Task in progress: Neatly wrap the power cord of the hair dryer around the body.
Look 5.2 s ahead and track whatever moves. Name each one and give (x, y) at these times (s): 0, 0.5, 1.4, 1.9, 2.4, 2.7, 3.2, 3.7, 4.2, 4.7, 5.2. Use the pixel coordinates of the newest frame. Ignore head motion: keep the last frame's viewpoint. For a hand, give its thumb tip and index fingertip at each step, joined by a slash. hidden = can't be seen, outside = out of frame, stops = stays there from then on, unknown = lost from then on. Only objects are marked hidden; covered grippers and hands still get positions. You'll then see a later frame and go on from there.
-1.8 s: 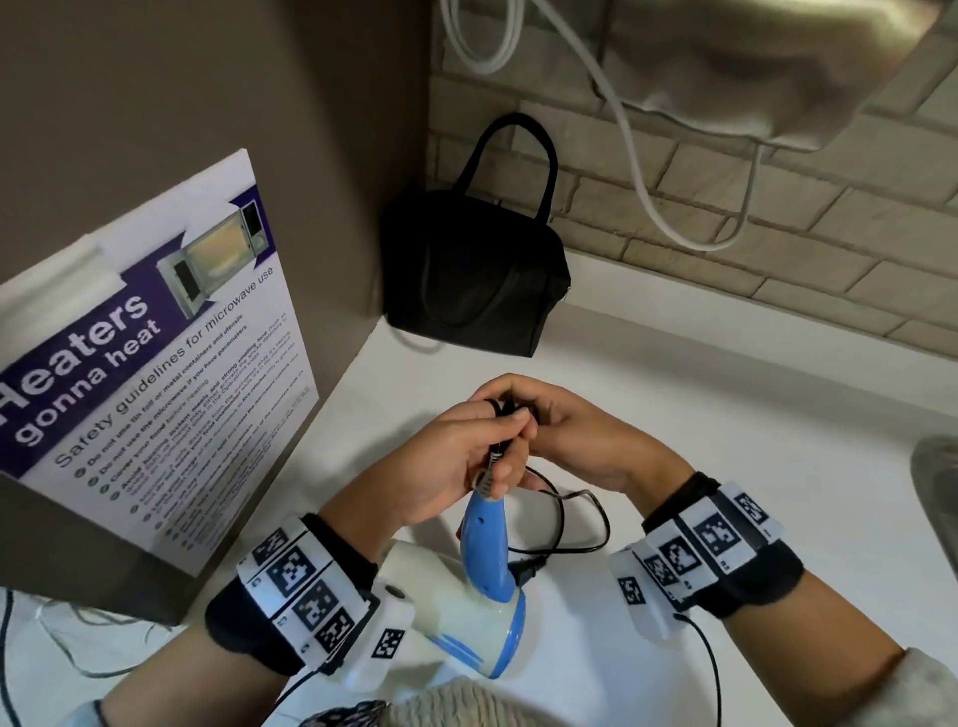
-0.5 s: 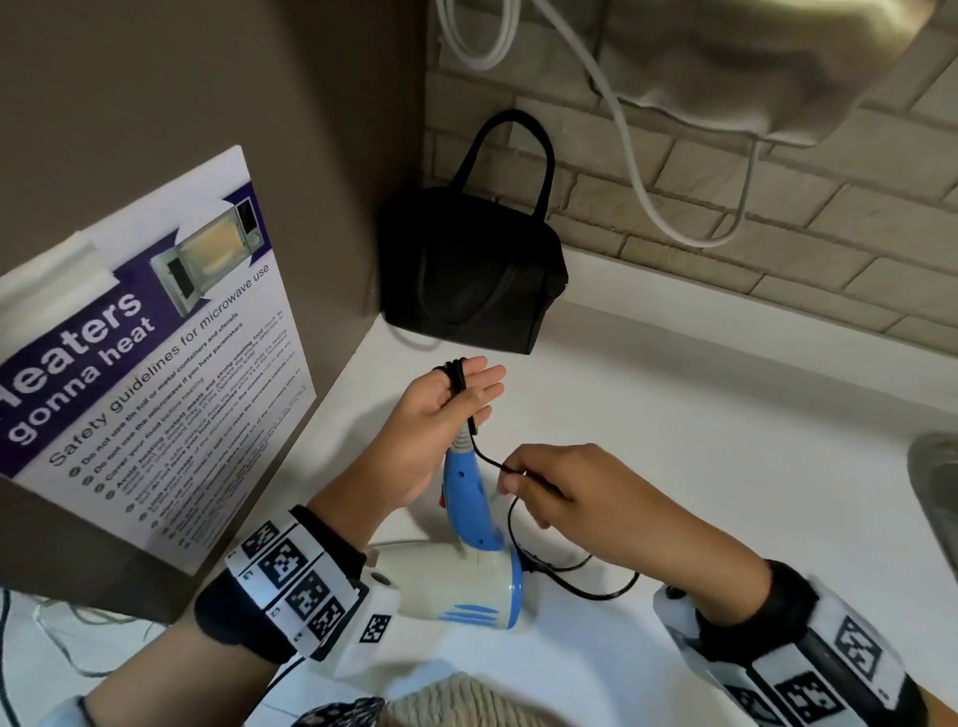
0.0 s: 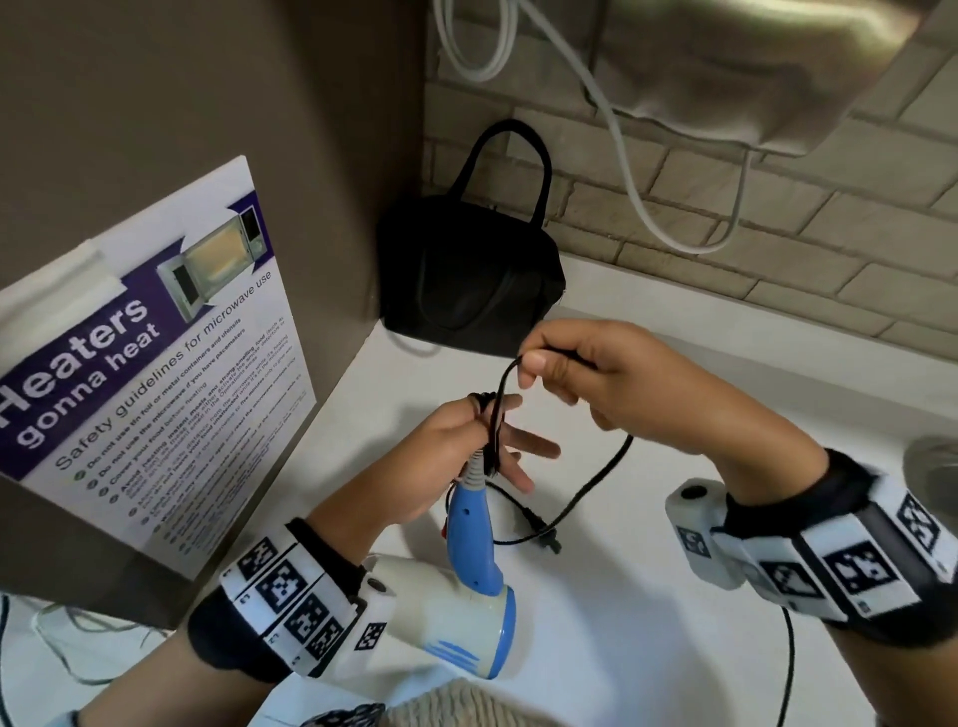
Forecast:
white and blue hair dryer with black cord: (467, 591) (456, 596) (459, 584) (464, 577) (463, 556) (461, 533) (470, 548) (457, 583) (459, 572) (463, 545) (475, 544)
left hand: (497, 410)/(528, 409) (519, 419)/(533, 479) (525, 416)/(524, 445) (519, 407)/(531, 439) (485, 378)/(499, 409) (454, 362)/(479, 375) (488, 375)/(498, 405) (509, 383)/(516, 434) (506, 379)/(512, 415) (494, 349)/(497, 387) (497, 357)/(503, 381)
right hand: (525, 354)/(524, 386) (514, 386)/(528, 410) (502, 422)/(475, 387) (497, 403)/(495, 427) (491, 433)/(485, 428) (507, 506)/(491, 493) (523, 419)/(520, 432) (529, 373)/(498, 417) (531, 374)/(512, 419) (538, 364)/(531, 395) (533, 369)/(532, 405)

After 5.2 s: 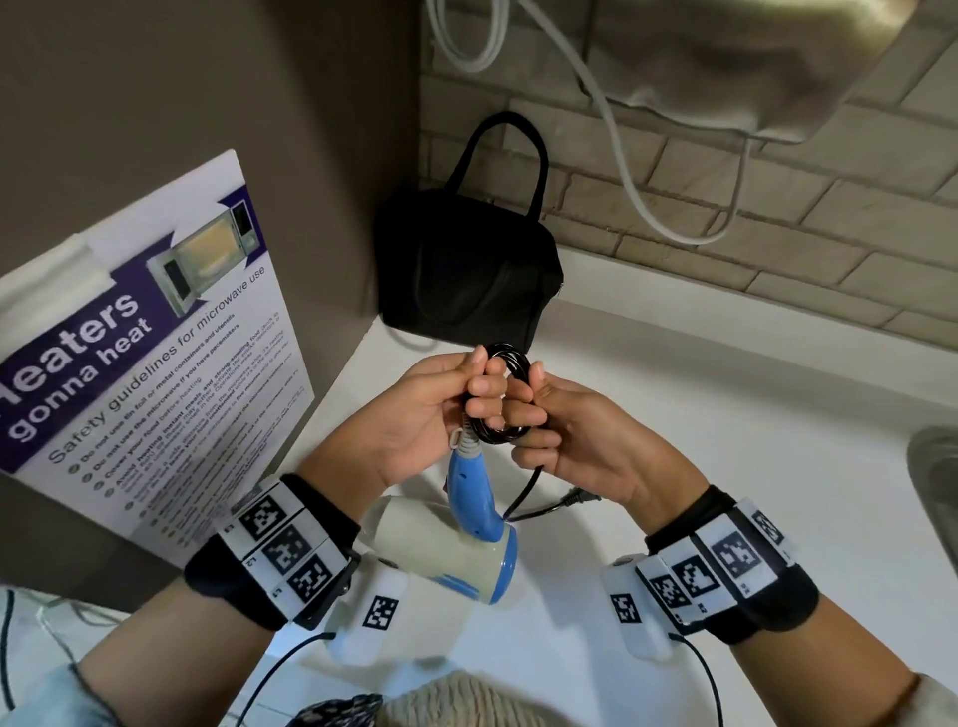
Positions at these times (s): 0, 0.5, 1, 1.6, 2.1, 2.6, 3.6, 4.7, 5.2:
white and blue hair dryer with black cord: (469, 537) (466, 540) (468, 543) (469, 538) (463, 520) (469, 534) (471, 538) (468, 559) (468, 572)
left hand: (490, 349)/(496, 373) (488, 355)/(492, 382) (486, 359)/(485, 384) (470, 342)/(476, 378) (437, 327)/(450, 359) (475, 340)/(496, 381) (492, 341)/(497, 389) (494, 355)/(495, 400) (485, 359)/(488, 403)
right hand: (527, 361)/(525, 397) (531, 368)/(531, 392) (529, 377)/(525, 396) (534, 383)/(497, 388) (559, 534)/(512, 467) (544, 406)/(511, 412) (529, 344)/(502, 377) (534, 375)/(524, 394) (544, 386)/(513, 405)

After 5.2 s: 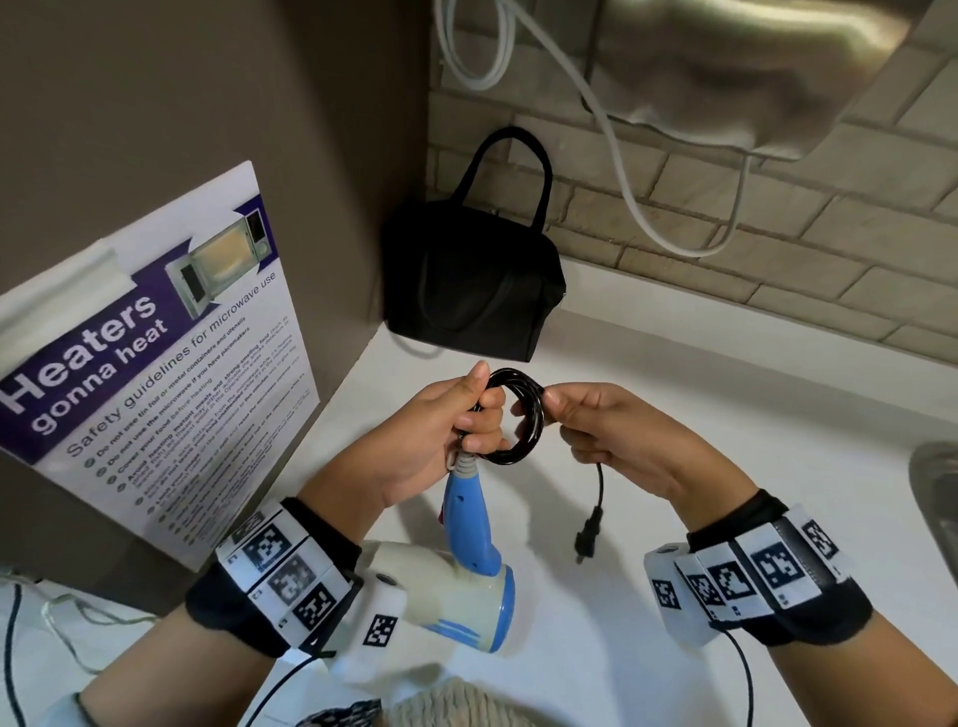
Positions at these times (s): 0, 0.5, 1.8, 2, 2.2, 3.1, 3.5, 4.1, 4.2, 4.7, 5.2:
white and blue hair dryer with black cord: (467, 574) (466, 578) (472, 574) (470, 573) (471, 571) (470, 560) stops
left hand: (486, 365)/(489, 408) (482, 365)/(481, 409) (507, 371)/(512, 413) (507, 369)/(511, 412) (510, 365)/(526, 405) (489, 351)/(506, 385) (480, 348)/(489, 394) (465, 350)/(472, 389) (472, 353)/(475, 393) (459, 351)/(473, 392) (476, 349)/(486, 399)
right hand: (545, 392)/(514, 411) (585, 421)/(572, 441) (552, 397)/(554, 391) (535, 391)/(515, 390) (530, 388)/(504, 389) (508, 420)/(501, 358) (537, 397)/(532, 403) (615, 521)/(612, 509) (583, 535)/(587, 522) (583, 419)/(572, 449) (603, 441)/(596, 466)

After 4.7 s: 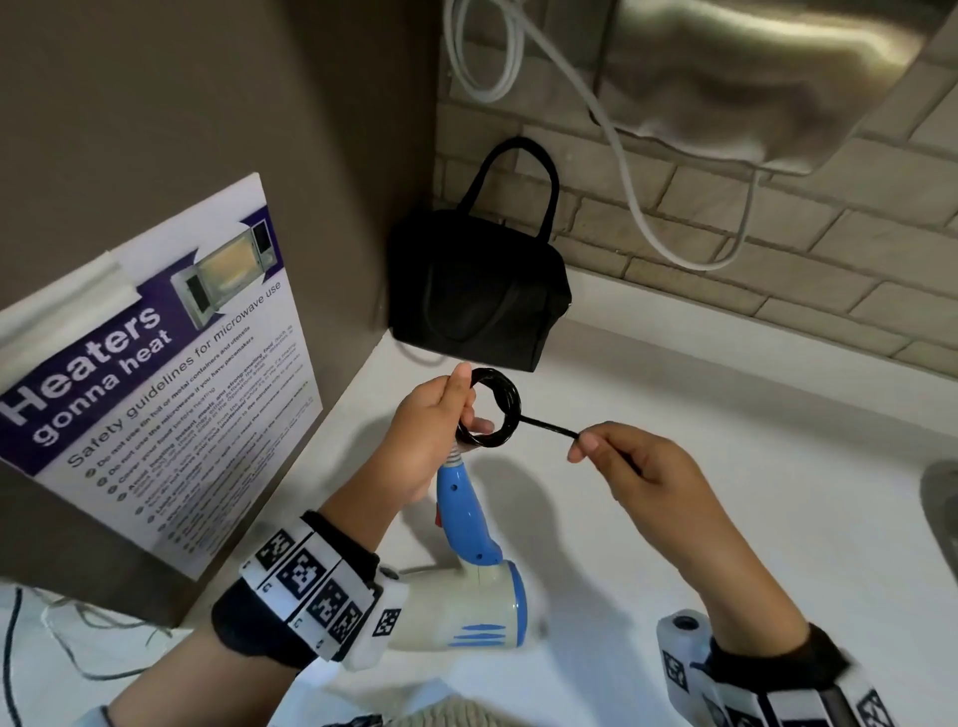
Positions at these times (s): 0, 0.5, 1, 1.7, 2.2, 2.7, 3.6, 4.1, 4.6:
white and blue hair dryer with black cord: (473, 574) (473, 572) (471, 567) (479, 581) (478, 584) (480, 578) (477, 576) (488, 576) (501, 542)
left hand: (462, 363)/(476, 405) (480, 362)/(489, 411) (474, 359)/(484, 408) (500, 367)/(514, 384) (502, 367)/(515, 396) (500, 368)/(513, 375) (491, 362)/(515, 393) (489, 361)/(515, 382) (476, 350)/(498, 373)
right hand: (587, 435)/(575, 465) (607, 457)/(599, 481) (620, 465)/(597, 480) (580, 408)/(561, 402) (547, 411)/(536, 407) (539, 415)/(521, 412) (573, 529)/(541, 539) (513, 473)/(480, 480) (554, 490)/(529, 490)

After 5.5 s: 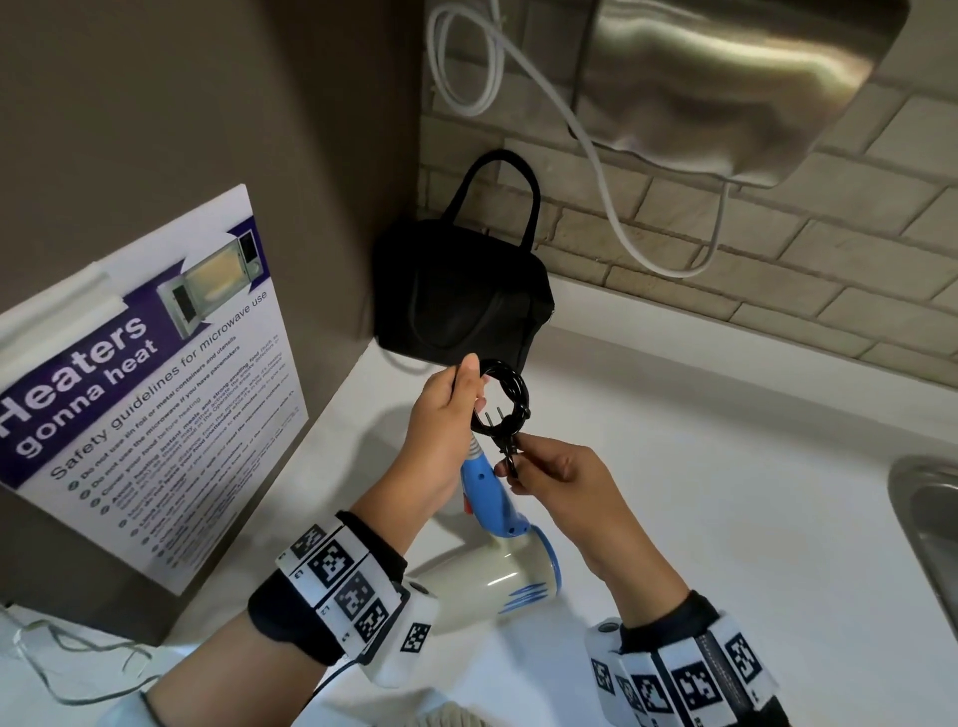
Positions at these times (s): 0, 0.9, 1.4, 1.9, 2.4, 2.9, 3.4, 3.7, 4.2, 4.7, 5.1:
white and blue hair dryer with black cord: (497, 552) (501, 556) (505, 575) (503, 572) (494, 566) (483, 554) (485, 558) (484, 558) (485, 554) stops
left hand: (473, 355)/(495, 370) (470, 357)/(502, 383) (477, 384)/(501, 389) (473, 388)/(501, 383) (486, 366)/(508, 387) (501, 361)/(519, 373) (506, 378)/(523, 371) (500, 385)/(515, 355) (491, 373)/(505, 348) (499, 329)/(499, 325) (480, 327)/(483, 334)
right hand: (524, 464)/(501, 464) (522, 432)/(541, 401) (521, 430)/(508, 380) (490, 406)/(495, 372) (496, 411)/(505, 389) (528, 366)/(537, 353) (517, 382)/(517, 363) (522, 388)/(503, 366) (520, 376)/(492, 355) (486, 370)/(480, 355) (479, 404)/(467, 374)

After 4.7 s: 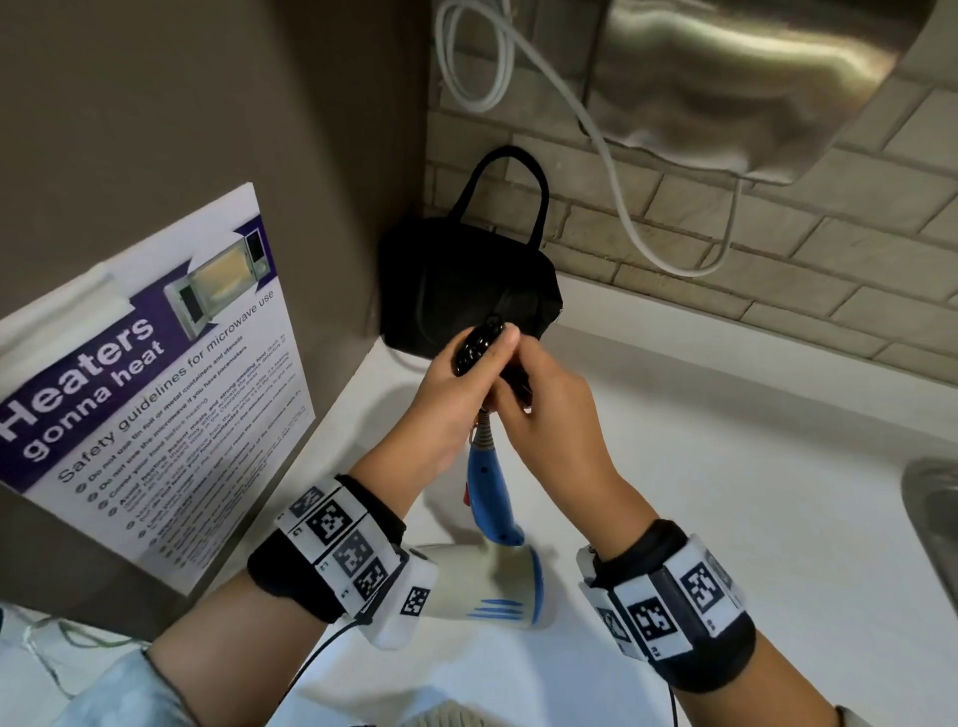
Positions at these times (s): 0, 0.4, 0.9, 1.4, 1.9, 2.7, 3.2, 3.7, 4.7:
white and blue hair dryer with black cord: (494, 556) (494, 553) (495, 555) (494, 559) (493, 562) (489, 559) (493, 558) (522, 532) (545, 555)
left hand: (509, 330)/(508, 325) (488, 328)/(491, 335) (501, 322)/(495, 319) (489, 317)/(478, 319) (496, 320)/(483, 329) (465, 304)/(518, 320) (503, 383)/(520, 392) (547, 482)/(538, 476) (548, 511)/(538, 501)
right hand: (495, 372)/(489, 356) (488, 406)/(476, 375) (496, 384)/(497, 390) (481, 399)/(483, 412) (482, 404)/(479, 413) (528, 363)/(516, 347) (539, 365)/(525, 358) (596, 390)/(586, 391) (589, 498)/(580, 515)

